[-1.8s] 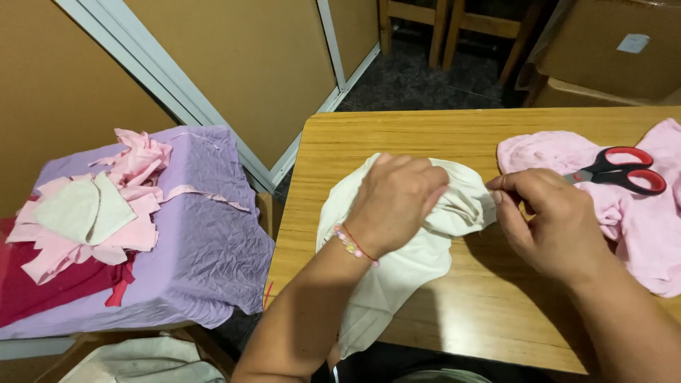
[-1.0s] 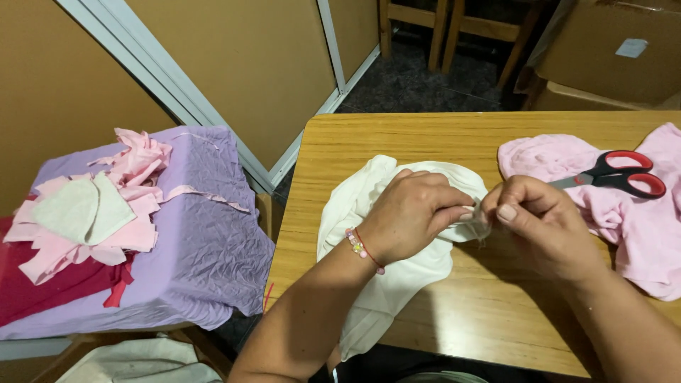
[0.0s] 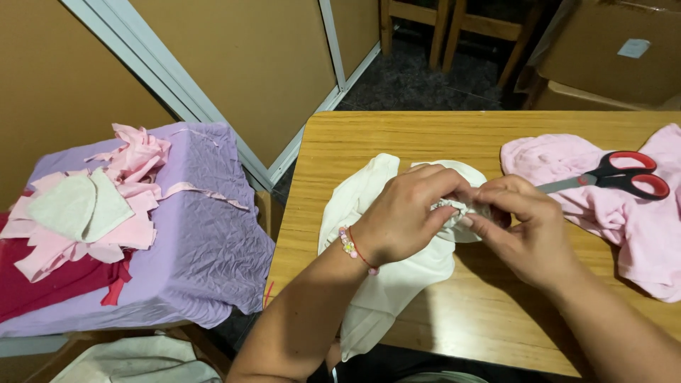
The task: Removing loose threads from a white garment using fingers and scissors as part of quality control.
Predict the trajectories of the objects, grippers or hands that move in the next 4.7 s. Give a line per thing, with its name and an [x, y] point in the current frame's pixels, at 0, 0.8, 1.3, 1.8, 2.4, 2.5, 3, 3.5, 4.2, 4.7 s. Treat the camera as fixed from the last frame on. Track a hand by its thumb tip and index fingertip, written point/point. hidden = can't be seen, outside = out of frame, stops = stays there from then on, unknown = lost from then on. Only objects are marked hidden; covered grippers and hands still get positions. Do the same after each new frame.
white garment: [415, 264] [418, 251] [415, 251] [411, 242] [417, 254] [414, 266] [414, 242] [406, 238] [417, 270] [413, 243]
left hand: [453, 209]/[465, 200] [417, 191]/[438, 180] [438, 181]/[438, 180] [426, 170]/[425, 173] [441, 199]/[467, 169] [466, 215]/[478, 192] [441, 188]/[439, 192] [404, 170]/[383, 188] [483, 212]/[480, 202] [439, 184]/[431, 186]
right hand: [468, 220]/[471, 197] [479, 207]/[488, 210] [485, 204]/[493, 212] [487, 213]/[498, 224] [485, 208]/[497, 213] [480, 209]/[492, 211] [481, 214]/[492, 212] [488, 210]/[499, 209] [528, 191]/[507, 203] [541, 181]/[526, 203]

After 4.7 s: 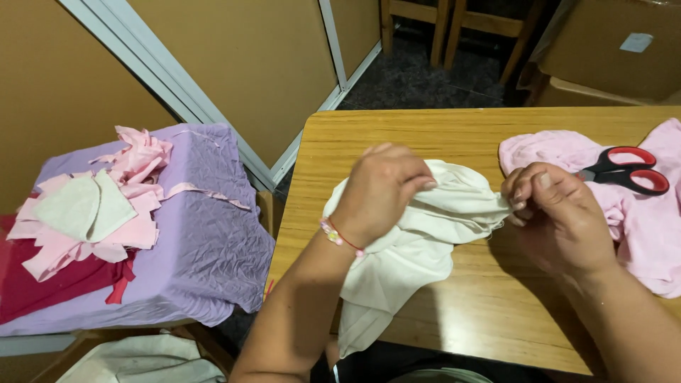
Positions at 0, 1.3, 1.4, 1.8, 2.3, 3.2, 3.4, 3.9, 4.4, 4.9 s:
white garment: [410, 239] [409, 270] [412, 260] [415, 252] [411, 246] [406, 237] [407, 237] [403, 236] [406, 236] [397, 210]
left hand: [435, 181]/[427, 182] [468, 208]/[454, 213] [465, 199]/[445, 204] [457, 191]/[437, 199] [428, 197]/[442, 189] [414, 195]/[405, 182] [389, 187]/[408, 183] [371, 169]/[384, 158] [402, 162]/[413, 164] [491, 244]/[496, 212]
right hand: [536, 176]/[522, 199] [509, 196]/[491, 206] [526, 184]/[513, 204] [547, 174]/[528, 184] [484, 200]/[495, 196] [498, 190]/[518, 198] [501, 189]/[522, 195] [508, 195]/[532, 203] [514, 196]/[539, 205] [525, 178]/[552, 213]

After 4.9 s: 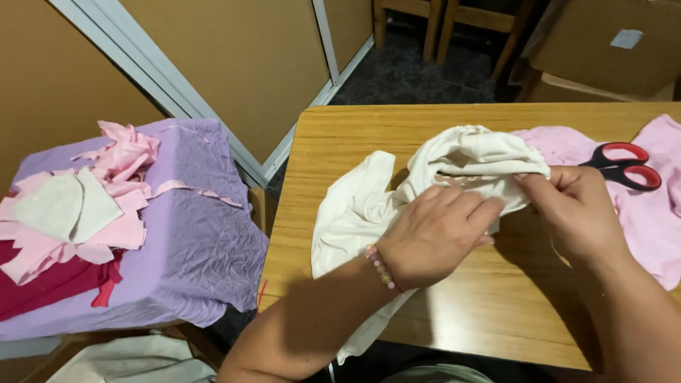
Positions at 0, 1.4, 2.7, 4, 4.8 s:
white garment: [394, 209] [404, 231] [403, 231] [409, 244] [406, 272]
left hand: [488, 242]/[494, 210] [406, 162]/[415, 165] [381, 150]/[386, 153] [438, 190]/[457, 184] [481, 216]/[490, 203]
right hand: [522, 176]/[549, 210] [514, 203]/[543, 221] [509, 209]/[537, 230] [493, 207]/[521, 223] [486, 215]/[523, 229]

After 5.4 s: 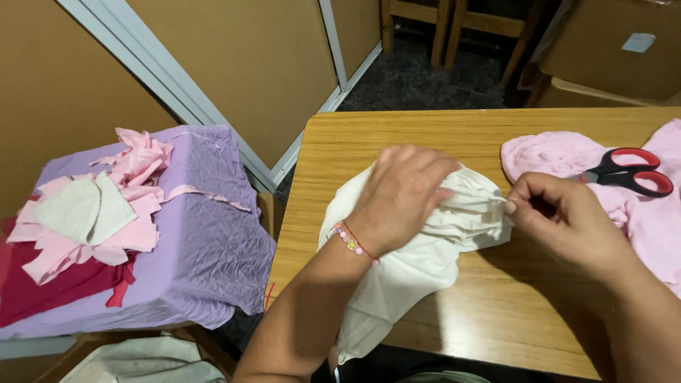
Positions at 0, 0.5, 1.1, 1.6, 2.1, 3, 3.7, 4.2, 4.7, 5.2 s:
white garment: [417, 249] [416, 259] [417, 265] [418, 263] [418, 267] [416, 262] [409, 242] [409, 241] [407, 238] [405, 237]
left hand: [450, 194]/[460, 169] [447, 187]/[448, 198] [458, 204]/[452, 211] [462, 204]/[450, 209] [474, 212]/[460, 211] [450, 202]/[456, 207] [418, 190]/[420, 193] [420, 186]/[403, 191] [373, 172]/[380, 178] [371, 164]/[392, 148]
right hand: [506, 204]/[519, 220] [502, 203]/[518, 222] [505, 188]/[505, 168] [577, 171]/[562, 182] [482, 214]/[476, 186] [484, 214]/[478, 201] [489, 208]/[483, 197] [544, 186]/[527, 184] [588, 162]/[573, 168] [575, 161]/[563, 158]

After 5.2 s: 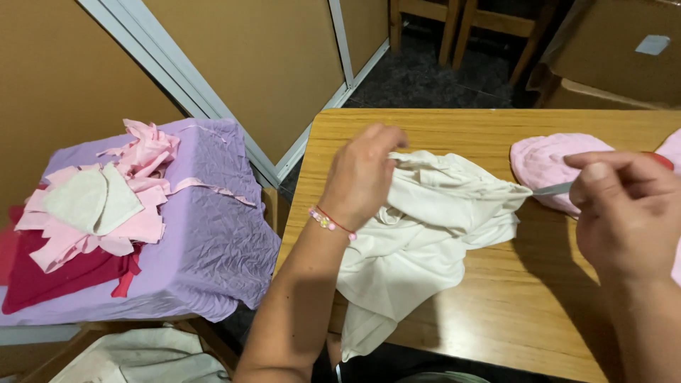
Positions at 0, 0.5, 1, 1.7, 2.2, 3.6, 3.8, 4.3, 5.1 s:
white garment: [413, 236] [425, 251] [419, 245] [419, 270] [418, 241] [423, 249] [418, 279] [425, 257] [430, 257]
left hand: [380, 161]/[403, 146] [457, 183]/[465, 186] [444, 178]/[429, 183] [486, 214]/[459, 213] [417, 185]/[405, 194] [451, 187]/[446, 187] [499, 215]/[498, 214] [447, 188]/[451, 194] [455, 187]/[455, 199]
right hand: [590, 164]/[578, 160] [483, 210]/[484, 191] [498, 203]/[499, 207] [491, 213]/[492, 207] [517, 192]/[505, 172] [605, 167]/[577, 178] [610, 174]/[581, 184] [638, 163]/[604, 174] [631, 173]/[600, 182]

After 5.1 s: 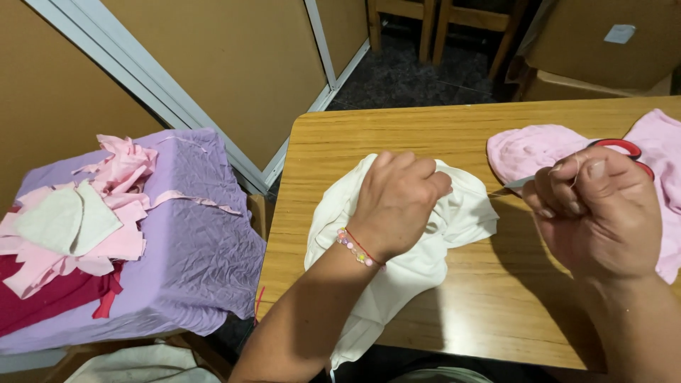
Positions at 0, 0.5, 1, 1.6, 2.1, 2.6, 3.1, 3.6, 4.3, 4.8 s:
white garment: [411, 257] [405, 262] [402, 256] [394, 237] [398, 268] [398, 257] [398, 246] [399, 257] [398, 269] [398, 261]
left hand: [431, 186]/[431, 198] [454, 205]/[435, 195] [438, 200]/[425, 202] [398, 169]/[381, 175] [455, 204]/[448, 201] [438, 198]/[446, 170] [414, 193]/[406, 206] [441, 196]/[434, 203] [454, 211]/[450, 212] [439, 198]/[430, 207]
right hand: [591, 165]/[564, 175] [475, 204]/[482, 202] [483, 192]/[492, 193] [480, 196]/[498, 210] [474, 204]/[482, 209] [480, 208]/[485, 214] [484, 205]/[497, 217] [487, 203]/[505, 224] [478, 207]/[493, 220] [526, 187]/[530, 213]

